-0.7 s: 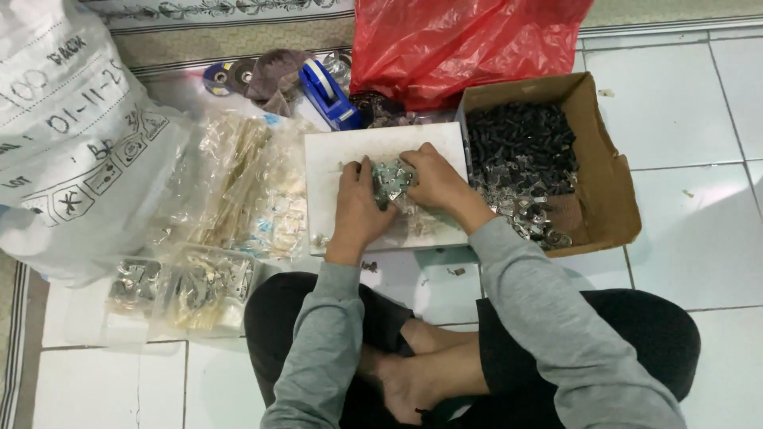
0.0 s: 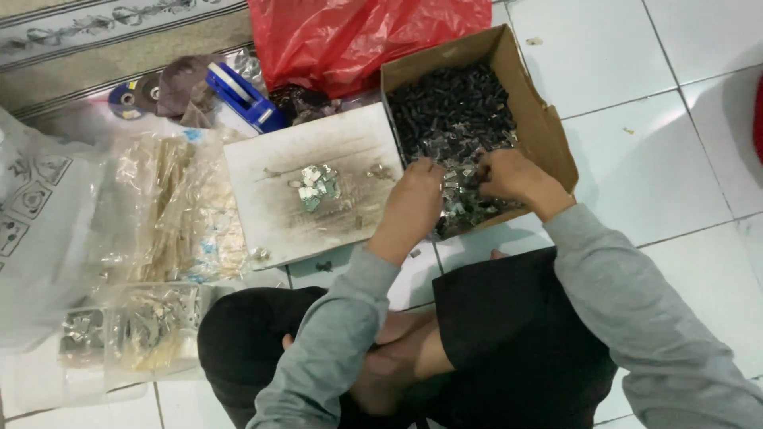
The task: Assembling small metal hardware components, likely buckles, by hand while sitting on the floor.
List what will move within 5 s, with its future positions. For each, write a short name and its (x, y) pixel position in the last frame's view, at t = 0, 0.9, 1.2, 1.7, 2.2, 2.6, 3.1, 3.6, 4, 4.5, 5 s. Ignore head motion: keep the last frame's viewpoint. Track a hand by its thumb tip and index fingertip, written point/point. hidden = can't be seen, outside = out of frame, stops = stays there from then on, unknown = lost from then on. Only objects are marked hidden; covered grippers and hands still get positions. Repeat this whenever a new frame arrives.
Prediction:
small silver metal buckle piece: hidden hidden hidden hidden hidden hidden (473, 157) (473, 156) (473, 155) (409, 166) (310, 184)
left hand: (435, 187)/(439, 174) (445, 182)/(444, 189) (454, 175)/(451, 172) (465, 175)/(463, 172) (469, 183)/(463, 165) (461, 170)/(463, 166) (467, 159)/(468, 159) (471, 157)/(474, 162) (470, 155)/(469, 154) (374, 180)/(348, 155) (332, 220)/(290, 177)
right hand: (483, 189)/(482, 177) (479, 187)/(478, 185) (493, 180)/(494, 175) (499, 161)/(493, 159) (491, 172)/(487, 168) (494, 167)/(494, 159) (483, 157)/(484, 154) (480, 159)/(481, 157) (483, 155)/(483, 155) (420, 168)/(419, 166) (314, 197)/(312, 181)

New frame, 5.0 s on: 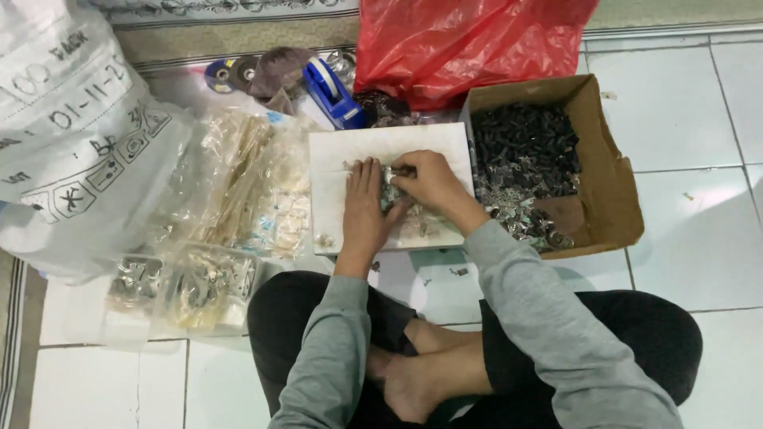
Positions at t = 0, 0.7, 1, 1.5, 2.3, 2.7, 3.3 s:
left hand: (404, 209)/(378, 160) (403, 202)/(395, 179) (516, 220)/(518, 212) (504, 198)/(502, 199) (514, 192)/(518, 192) (518, 187)/(516, 186) (516, 191)/(513, 187)
right hand: (394, 184)/(393, 169) (558, 188)/(555, 178) (547, 217)/(547, 206) (539, 204)/(539, 208) (545, 196)/(533, 192) (548, 194)/(545, 194) (543, 202)/(538, 197)

